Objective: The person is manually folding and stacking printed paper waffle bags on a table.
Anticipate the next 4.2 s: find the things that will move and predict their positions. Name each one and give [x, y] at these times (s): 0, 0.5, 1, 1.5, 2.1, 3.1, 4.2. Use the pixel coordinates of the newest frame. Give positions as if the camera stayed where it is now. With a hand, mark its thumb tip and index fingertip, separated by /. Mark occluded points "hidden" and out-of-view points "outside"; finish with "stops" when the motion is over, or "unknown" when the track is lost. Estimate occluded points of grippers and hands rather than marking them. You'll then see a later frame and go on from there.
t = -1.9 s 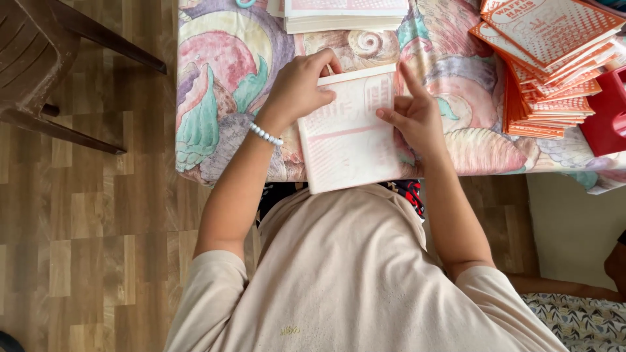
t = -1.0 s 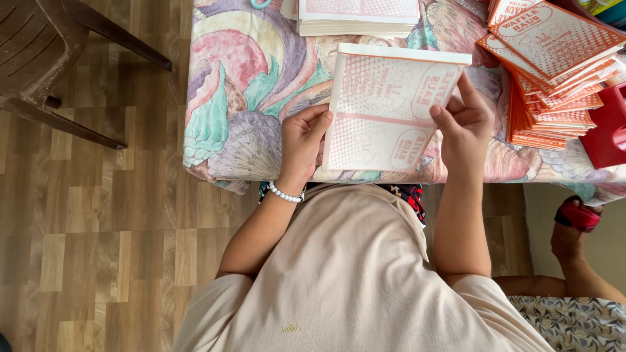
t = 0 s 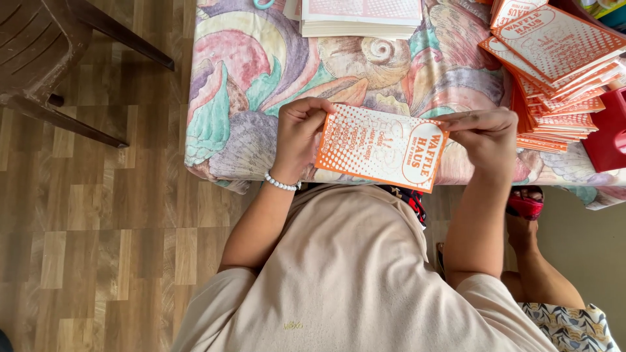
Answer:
orange and white paper waffle bag: [381, 147] [383, 140] [396, 122] [393, 139] [393, 144] [375, 115] [377, 111]
left hand: [330, 110]/[333, 110] [346, 90]/[358, 102] [351, 111]/[346, 87] [364, 114]/[364, 101] [362, 119]/[360, 115] [328, 110]/[330, 108] [340, 129]/[350, 104]
right hand: [442, 131]/[445, 127] [426, 128]/[410, 45] [403, 116]/[418, 90] [430, 115]/[443, 100] [431, 125]/[441, 109] [342, 128]/[343, 125] [376, 134]/[377, 137]

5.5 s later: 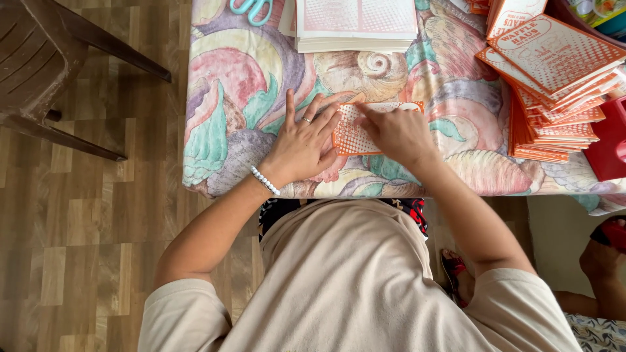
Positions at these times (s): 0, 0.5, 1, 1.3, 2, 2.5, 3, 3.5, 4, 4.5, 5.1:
orange and white paper waffle bag: [377, 129] [377, 127] [376, 128] [376, 128] [376, 125] [373, 128] [381, 90] [533, 59] [533, 68] stops
bunch of unfolded printed paper sheets: [357, 15] [357, 15] [357, 15] [357, 15] [357, 15] [357, 15] [357, 15] [357, 15] [357, 15] outside outside
left hand: [335, 152]/[339, 114] [334, 151]/[340, 114] [335, 154]/[335, 113] [336, 154]/[334, 110] [334, 151]/[332, 111] [354, 125]/[348, 118] [356, 112]/[355, 113] [351, 142]/[348, 132] [349, 146]/[348, 139] [340, 58]/[338, 46] [344, 31]/[339, 27]
right hand: [360, 117]/[358, 106] [414, 119]/[418, 104] [399, 157]/[393, 156] [374, 146]/[376, 120] [414, 115]/[416, 106] [368, 154]/[394, 115] [417, 111]/[410, 108] [569, 79]/[553, 77] [353, 48]/[353, 17] [372, 9]/outside [382, 16]/[374, 18]

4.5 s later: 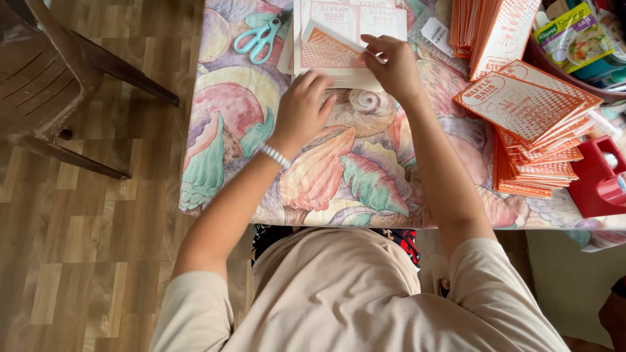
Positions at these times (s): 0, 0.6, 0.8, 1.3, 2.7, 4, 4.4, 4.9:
bunch of unfolded printed paper sheets: [350, 35] [384, 41] [392, 39] [386, 42] [314, 279] [358, 286] [365, 267] [362, 301]
left hand: [334, 95]/[332, 84] [340, 69]/[335, 66] [338, 66]/[335, 60] [343, 58]/[336, 74] [330, 137]/[330, 135] [320, 138]/[318, 131] [314, 136]/[319, 131] [314, 137]/[321, 136]
right hand: [365, 52]/[362, 35] [374, 59]/[366, 60] [357, 65]/[353, 68] [364, 61]/[367, 45] [387, 165]/[474, 119] [409, 145]/[416, 134] [411, 143]/[421, 127] [411, 141]/[428, 122]

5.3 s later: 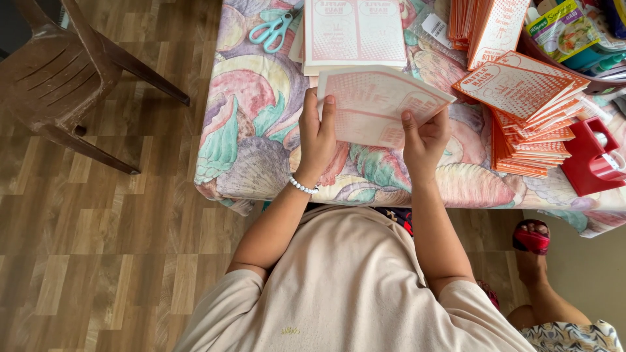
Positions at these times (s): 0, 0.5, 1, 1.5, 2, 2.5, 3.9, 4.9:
bunch of unfolded printed paper sheets: [378, 105] [380, 101] [387, 108] [367, 106] [368, 110] [370, 108] [368, 107] [369, 158]
left hand: [330, 96]/[336, 97] [329, 100]/[336, 103] [363, 97]/[360, 70] [323, 100]/[325, 97] [318, 99]/[321, 96] [318, 104]/[326, 105] [317, 105]/[324, 112] [325, 122]/[332, 115]
right hand: [405, 109]/[421, 96] [403, 108]/[430, 88] [400, 103]/[412, 106] [402, 109]/[412, 109] [398, 118]/[412, 115] [410, 115]/[428, 111] [382, 88]/[383, 77] [371, 115]/[368, 112]

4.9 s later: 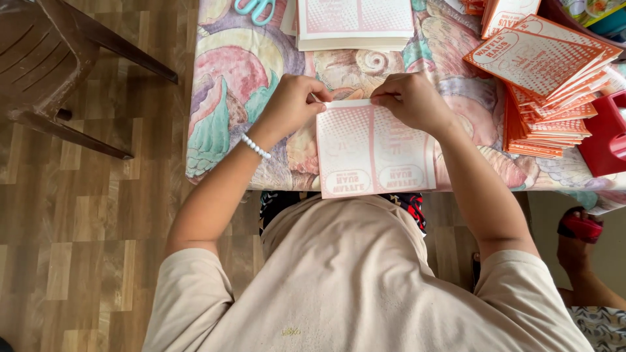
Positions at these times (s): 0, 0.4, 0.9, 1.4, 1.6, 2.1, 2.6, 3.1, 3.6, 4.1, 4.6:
left hand: [325, 108]/[332, 99] [317, 106]/[325, 103] [321, 107]/[333, 107] [327, 105]/[331, 112] [330, 108]/[330, 111] [331, 107]/[322, 110] [329, 104]/[324, 108] [328, 106]/[323, 114] [318, 106]/[321, 99] [351, 125]/[358, 94] [353, 129]/[363, 102]
right hand: [375, 99]/[373, 96] [366, 99]/[365, 95] [382, 101]/[385, 107] [378, 109]/[370, 109] [382, 111]/[356, 106] [378, 112]/[352, 103] [376, 112]/[356, 102] [380, 108]/[359, 99] [378, 111]/[350, 101] [375, 110]/[378, 108] [379, 107]/[380, 109]

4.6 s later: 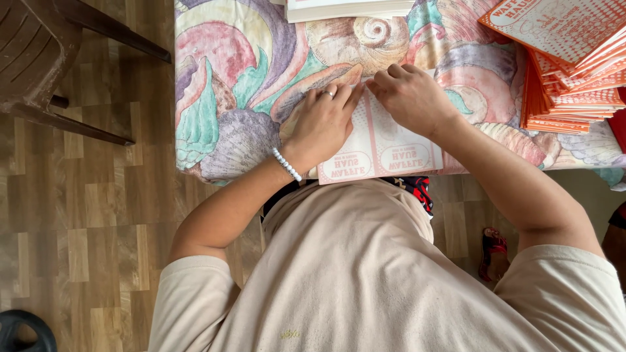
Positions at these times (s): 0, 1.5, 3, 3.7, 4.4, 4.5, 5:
bunch of unfolded printed paper sheets: [376, 133] [376, 131] [410, 56] [390, 73] [395, 79] [397, 99] [379, 127]
left hand: [350, 116]/[361, 85] [362, 107]/[373, 84] [358, 40]/[352, 47] [316, 68]/[332, 76] [325, 82]/[338, 102] [326, 93]/[333, 116] [331, 99]/[323, 126]
right hand: [379, 89]/[381, 90] [428, 84]/[408, 79] [479, 88]/[533, 26] [423, 62]/[450, 49] [412, 80]/[433, 72] [416, 86]/[443, 77] [341, 63]/[343, 38]

